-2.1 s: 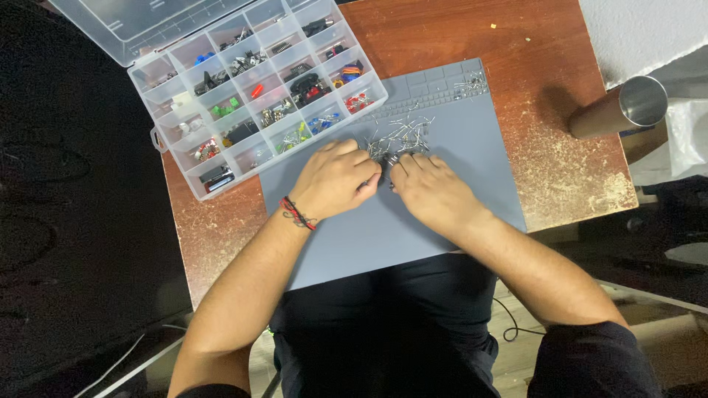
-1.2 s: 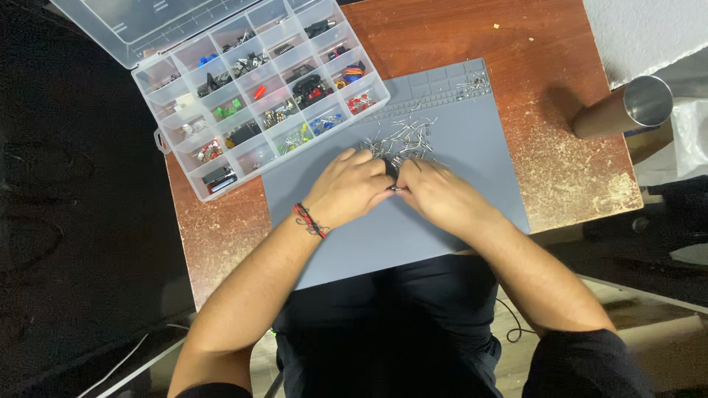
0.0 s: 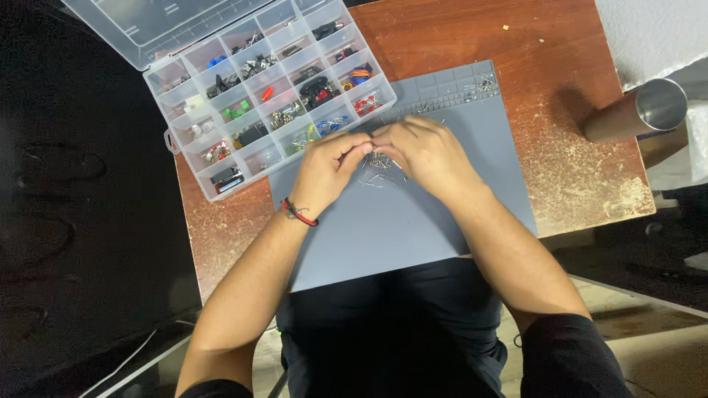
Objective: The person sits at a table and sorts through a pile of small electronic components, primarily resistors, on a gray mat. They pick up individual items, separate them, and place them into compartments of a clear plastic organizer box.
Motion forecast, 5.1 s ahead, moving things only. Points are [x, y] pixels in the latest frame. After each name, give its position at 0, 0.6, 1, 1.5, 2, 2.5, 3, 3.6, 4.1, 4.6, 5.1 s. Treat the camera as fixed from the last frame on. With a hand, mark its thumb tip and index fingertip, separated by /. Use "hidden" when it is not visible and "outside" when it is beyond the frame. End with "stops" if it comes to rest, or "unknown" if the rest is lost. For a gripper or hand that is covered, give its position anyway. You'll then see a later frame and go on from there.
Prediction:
small dark component with wire leads: [372, 143] [369, 133] [373, 137] [285, 33] hidden hidden hidden hidden hidden hidden hidden
left hand: [368, 146]/[374, 143] [360, 137]/[364, 132] [365, 143]/[370, 135] [277, 43]/[281, 33] [253, 38]/[264, 33] [397, 167]/[402, 171] [394, 165]/[394, 167] [395, 166]/[396, 167] [402, 179]/[400, 180] [394, 169]/[389, 176] [395, 171]/[390, 168]
right hand: [374, 145]/[379, 145] [377, 140]/[373, 122] [376, 144]/[385, 119] [402, 120]/[413, 94] [448, 96]/[441, 78] [430, 107]/[431, 103] [425, 151]/[426, 148] [424, 139]/[421, 133] [419, 161]/[419, 158] [407, 172]/[411, 159] [409, 166]/[409, 160]

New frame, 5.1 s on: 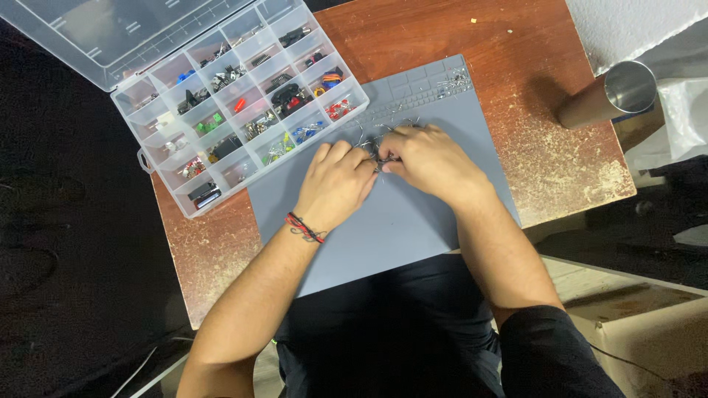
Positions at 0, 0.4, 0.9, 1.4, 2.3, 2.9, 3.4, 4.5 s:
left hand: [374, 173]/[369, 171] [372, 172]/[371, 172] [367, 173]/[365, 173] [369, 173]/[363, 171] [372, 169]/[363, 174] [369, 166]/[361, 172] [366, 158]/[363, 162] [351, 156]/[350, 160]
right hand: [387, 167]/[387, 160] [387, 167]/[386, 163] [388, 165]/[389, 163] [388, 163]/[392, 165] [390, 163]/[393, 165] [372, 102]/[365, 101] [236, 29]/[240, 27] [419, 99]/[416, 106]

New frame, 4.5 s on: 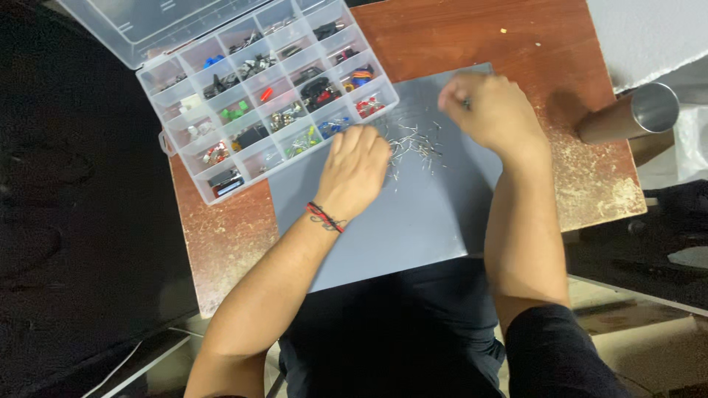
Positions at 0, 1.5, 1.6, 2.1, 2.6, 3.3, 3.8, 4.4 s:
small black diode with wire leads: [435, 151] [433, 131] [433, 132] [408, 115] [385, 132] [387, 135] [385, 134] hidden
left hand: [378, 154]/[376, 158] [388, 147]/[393, 142] [386, 146]/[391, 137] [380, 137]/[385, 123] [377, 136]/[376, 121] [383, 138]/[382, 134] [381, 137]/[382, 126] [321, 109]/[336, 88]
right hand: [448, 101]/[444, 108] [437, 138]/[436, 128] [435, 139]/[437, 128] [412, 121]/[409, 114] [388, 140]/[389, 131] [386, 141]/[384, 133] [384, 133]/[385, 130] [410, 88]/[407, 80]

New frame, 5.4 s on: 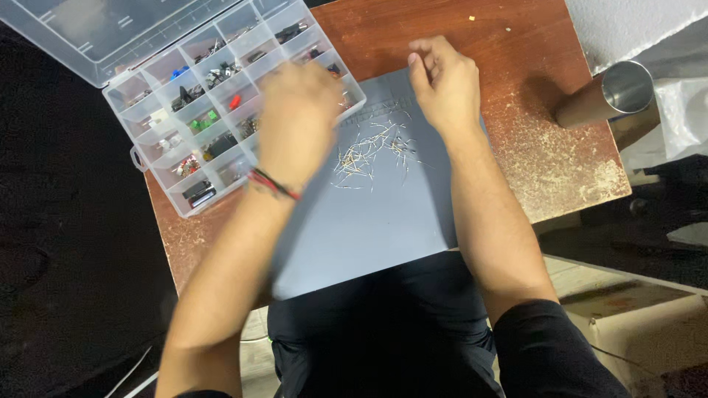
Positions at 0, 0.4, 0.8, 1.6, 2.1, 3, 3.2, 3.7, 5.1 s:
small resistor with wire leads: [398, 148] hidden hidden hidden [383, 147] hidden hidden hidden hidden
left hand: [309, 113]/[328, 99] [400, 144]/[397, 158] [394, 135]/[395, 150] [384, 136]/[390, 151] [389, 131]/[398, 131] [240, 27]/[247, 32] [281, 39]/[288, 36] [381, 139]/[390, 130] [296, 72]/[297, 78]
right hand: [415, 58]/[412, 52] [421, 53]/[418, 49] [422, 52]/[420, 46] [420, 52]/[417, 49] [418, 53]/[416, 50] [420, 55]/[419, 65] stops

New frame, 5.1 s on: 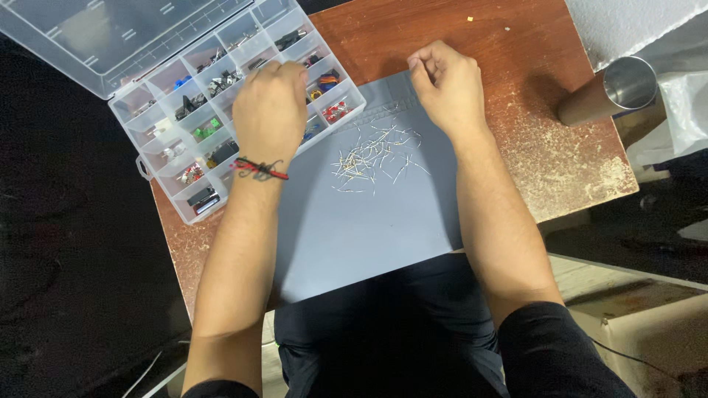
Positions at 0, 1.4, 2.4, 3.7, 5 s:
thin wire-lead resistor: hidden hidden [334, 128] [336, 132] [350, 137]
left hand: [296, 78]/[298, 84] [354, 149]/[348, 120] [343, 141]/[334, 126] [320, 136]/[321, 138] [347, 144]/[347, 141]
right hand: [415, 62]/[416, 72] [375, 99]/[373, 100] [339, 127]/[339, 122] [341, 125]/[345, 125] [422, 162]/[426, 157]

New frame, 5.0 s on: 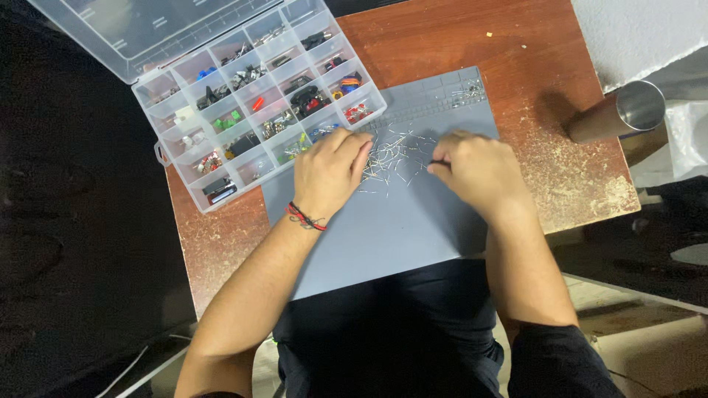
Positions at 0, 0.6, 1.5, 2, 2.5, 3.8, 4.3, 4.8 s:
thin wire-lead resistor: [372, 137] [393, 162] [396, 166] [367, 142] [373, 136] hidden [392, 157] [395, 163]
left hand: [368, 144]/[368, 141] [387, 163]/[389, 159] [393, 165]/[394, 160] [358, 136]/[361, 135] [370, 142]/[369, 131] [384, 166]/[390, 163] [385, 159]/[392, 153] [389, 164]/[399, 160]
right hand: [437, 167]/[441, 162] [414, 176]/[417, 172] [398, 166]/[408, 160] [386, 185]/[387, 183] [388, 183]/[390, 178] [404, 168]/[405, 166] [395, 163]/[398, 154] [401, 159]/[401, 161]

